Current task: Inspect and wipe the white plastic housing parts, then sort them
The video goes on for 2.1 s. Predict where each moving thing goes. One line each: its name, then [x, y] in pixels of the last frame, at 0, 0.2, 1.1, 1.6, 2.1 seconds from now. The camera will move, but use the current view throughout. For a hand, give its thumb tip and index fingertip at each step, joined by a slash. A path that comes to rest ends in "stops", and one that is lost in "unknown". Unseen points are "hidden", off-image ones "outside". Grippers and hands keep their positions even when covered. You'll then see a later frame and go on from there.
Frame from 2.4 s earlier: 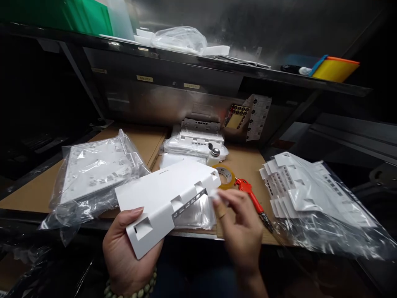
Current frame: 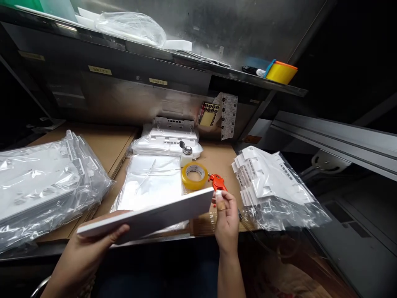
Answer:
white plastic housing panel: [152, 218] [153, 215] [180, 225] [162, 210] [155, 210]
small white wiping cloth: [218, 194] [230, 196] [232, 214] [226, 197] hidden
left hand: [132, 219]/[130, 212] [139, 226]/[141, 218] [81, 207]/[135, 185] [124, 200]/[152, 184] [118, 189]/[157, 180]
right hand: [222, 197]/[219, 194] [231, 197]/[230, 193] [237, 206]/[228, 204] [224, 199]/[225, 192] [124, 270]/[108, 268]

